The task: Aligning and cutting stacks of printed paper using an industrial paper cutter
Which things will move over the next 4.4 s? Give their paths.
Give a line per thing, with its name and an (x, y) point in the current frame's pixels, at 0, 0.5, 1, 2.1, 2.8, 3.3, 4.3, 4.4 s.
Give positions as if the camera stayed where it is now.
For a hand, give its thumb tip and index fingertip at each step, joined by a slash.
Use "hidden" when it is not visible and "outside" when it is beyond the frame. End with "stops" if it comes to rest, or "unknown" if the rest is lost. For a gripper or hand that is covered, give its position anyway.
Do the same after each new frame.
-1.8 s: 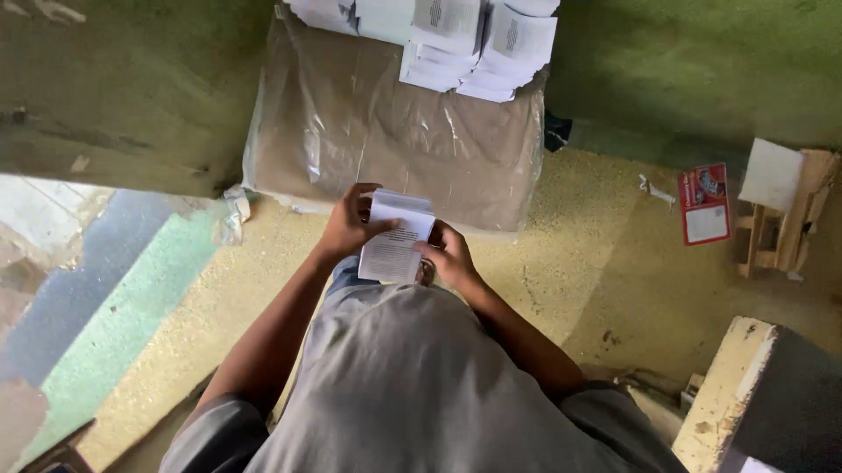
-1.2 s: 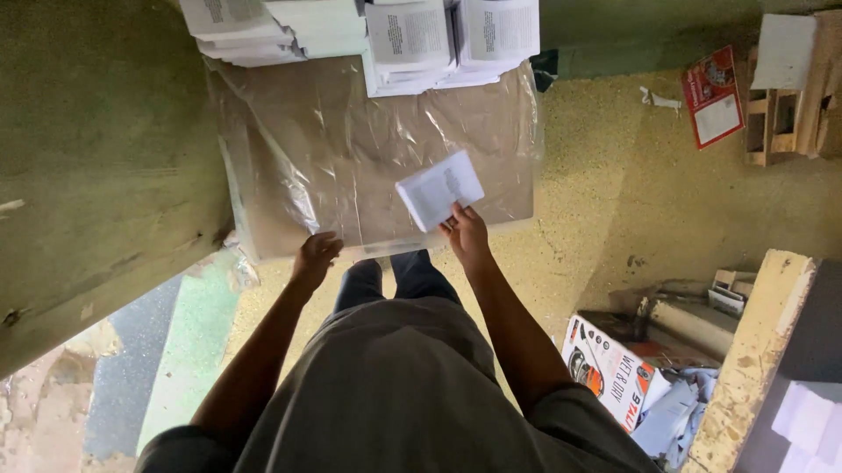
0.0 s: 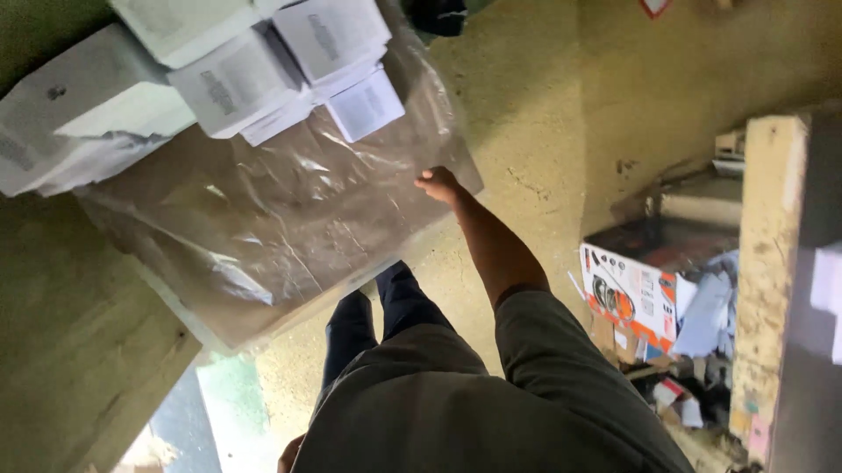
right hand: (412, 180)/(418, 182) (483, 393)/(477, 384) (515, 440)/(519, 444) outside outside outside outside outside

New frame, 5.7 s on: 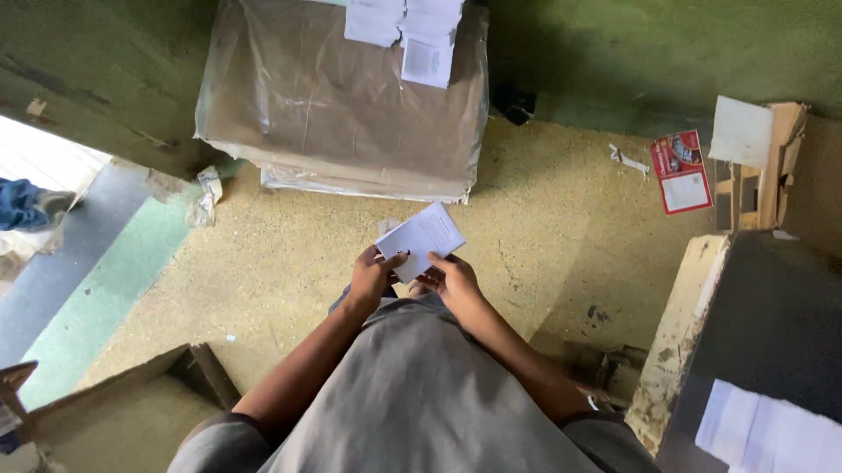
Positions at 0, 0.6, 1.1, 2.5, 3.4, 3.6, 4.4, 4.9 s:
small trimmed paper block with black logo: (420, 242) (400, 68) (408, 48) (438, 120) hidden hidden hidden hidden
left hand: (410, 250)/(397, 246) (224, 223)/(217, 221) (181, 228)/(176, 236) (434, 275)/(428, 266) outside outside outside outside
right hand: (429, 250)/(431, 251) (413, 121)/(413, 127) (421, 99)/(423, 107) outside outside outside outside outside

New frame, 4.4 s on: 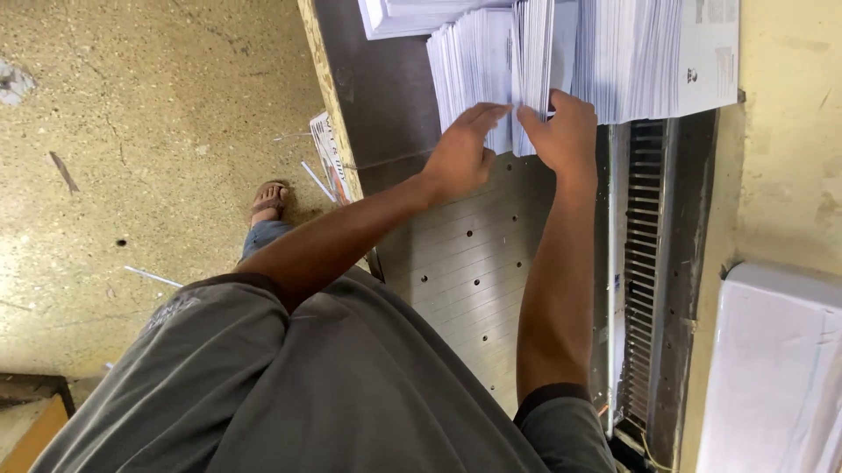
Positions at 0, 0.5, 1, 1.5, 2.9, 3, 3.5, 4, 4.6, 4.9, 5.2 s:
bundle of folded sheets with title page: (537, 72) (539, 74) (546, 72) (546, 69) (535, 120) (532, 173) (512, 323) (484, 315) (468, 312) stops
thick bundle of folded sheets with title page: hidden hidden hidden hidden (501, 65) (501, 65) (501, 65) (501, 65) (501, 65) (515, 84) (508, 92)
left hand: (476, 150)/(507, 106) (498, 107)/(496, 74) (486, 111)/(492, 63) (492, 113)/(489, 58) (515, 108)/(512, 91) (518, 153)/(516, 124) (492, 319)/(488, 280) (461, 308)/(472, 276) (446, 149)/(451, 139) (456, 153)/(472, 120) (464, 159)/(475, 124)
right hand: (523, 106)/(548, 125) (533, 108)/(538, 118) (536, 111)/(540, 119) (533, 110)/(548, 122) (562, 164)/(584, 158) (545, 206)/(560, 200) (516, 333)/(516, 323) (492, 320)/(513, 327) (470, 156)/(522, 121) (478, 145)/(518, 114) (494, 131)/(528, 121)

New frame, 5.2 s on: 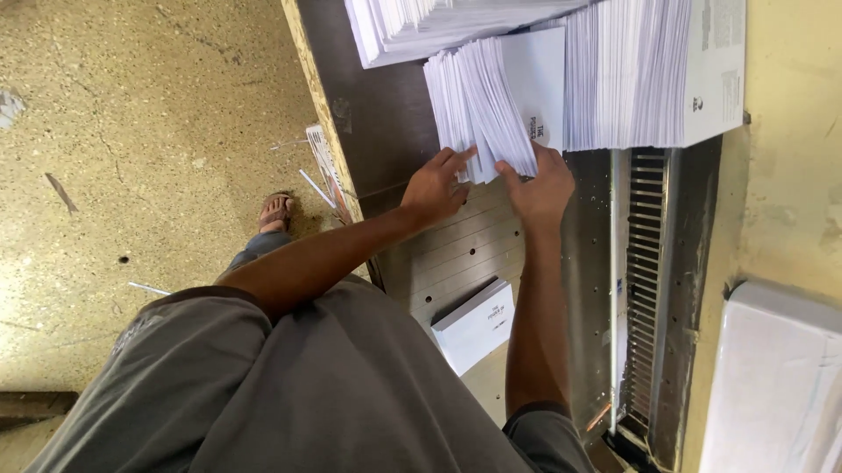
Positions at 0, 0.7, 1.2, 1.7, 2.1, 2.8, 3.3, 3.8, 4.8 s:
thick bundle of folded sheets with title page: (507, 105) (511, 107) (508, 108) (507, 105) (509, 105) (509, 105) (473, 290) (473, 315) (413, 327)
left hand: (465, 185)/(475, 150) (487, 148)/(478, 147) (485, 151)/(484, 148) (493, 159)/(479, 150) (478, 155)/(465, 140) (506, 158)/(477, 121) (512, 279)/(555, 284) (501, 335)/(479, 293) (446, 404)/(431, 356)
right hand: (495, 158)/(529, 146) (499, 156)/(533, 147) (500, 157)/(534, 147) (503, 153)/(534, 145) (508, 152)/(538, 148) (524, 192)/(553, 160) (502, 316)/(531, 301) (491, 344)/(484, 342) (453, 391)/(448, 368)

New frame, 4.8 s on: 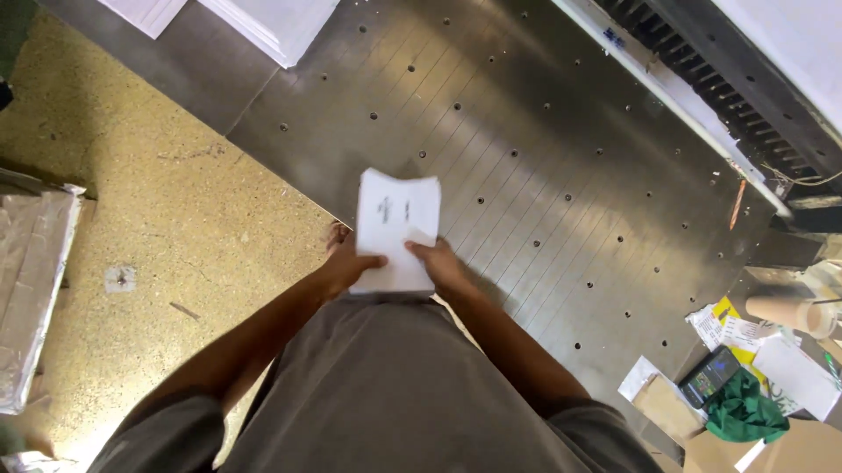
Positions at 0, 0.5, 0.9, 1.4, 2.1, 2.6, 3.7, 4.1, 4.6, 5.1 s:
thick bundle of folded sheets with title page: (396, 231) (435, 197) (463, 162) (458, 171) (448, 202) (496, 206) (494, 185) (504, 219) (501, 211) (523, 192)
left hand: (397, 256)/(378, 229) (412, 214)/(406, 134) (426, 182)/(429, 114) (424, 187)/(430, 137) (422, 210)/(429, 138) (464, 230)/(464, 150) (476, 202)/(479, 143) (463, 233)/(480, 160) (471, 222)/(475, 149) (487, 228)/(480, 153)
right hand: (397, 240)/(409, 232) (433, 221)/(495, 178) (452, 193)/(477, 178) (434, 195)/(471, 196) (447, 212)/(496, 191) (473, 238)/(542, 205) (498, 195)/(519, 185) (493, 240)/(544, 200) (498, 234)/(536, 190) (502, 245)/(550, 208)

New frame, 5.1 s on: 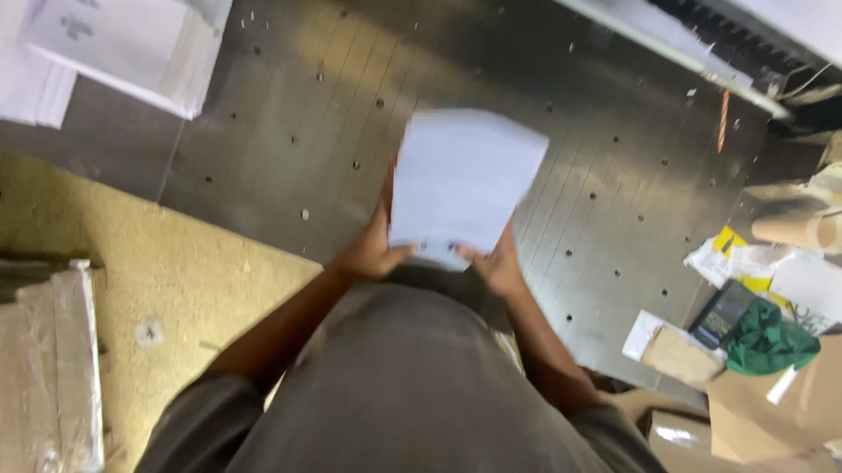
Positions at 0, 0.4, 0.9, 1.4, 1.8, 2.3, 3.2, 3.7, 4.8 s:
thick bundle of folded sheets with title page: (460, 187) (447, 181) (453, 222) (500, 161) (460, 223) (450, 233) (464, 251) (487, 170) (444, 241)
left hand: (425, 239)/(396, 162) (435, 204)/(411, 143) (430, 241)/(412, 168) (448, 214)/(429, 132) (422, 251)/(418, 182) (423, 257)/(405, 175) (429, 274)/(422, 196) (459, 213)/(433, 134) (410, 266)/(404, 189)
right hand: (457, 244)/(499, 192) (450, 193)/(471, 174) (452, 242)/(506, 183) (479, 210)/(528, 169) (456, 249)/(494, 202) (450, 279)/(491, 203) (459, 275)/(497, 225) (480, 202)/(506, 180) (443, 275)/(492, 208)

